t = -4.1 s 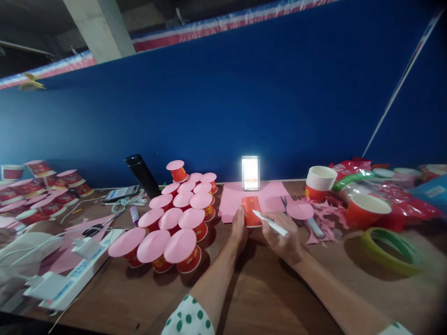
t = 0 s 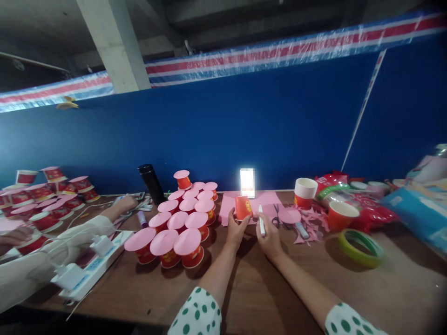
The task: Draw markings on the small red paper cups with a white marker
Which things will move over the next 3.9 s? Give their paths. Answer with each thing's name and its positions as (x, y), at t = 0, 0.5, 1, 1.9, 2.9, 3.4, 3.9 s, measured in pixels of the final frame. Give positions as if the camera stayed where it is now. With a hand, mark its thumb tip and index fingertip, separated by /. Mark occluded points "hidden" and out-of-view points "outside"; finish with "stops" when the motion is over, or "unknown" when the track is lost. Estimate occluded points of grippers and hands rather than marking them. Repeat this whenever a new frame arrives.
left hand: (249, 215)/(239, 208) (241, 213)/(240, 213) (231, 216)/(239, 217) (228, 217)/(239, 219) (239, 222)/(241, 217) stops
right hand: (259, 222)/(254, 214) (260, 221)/(259, 210) (261, 223)/(258, 214) (249, 230)/(251, 219) stops

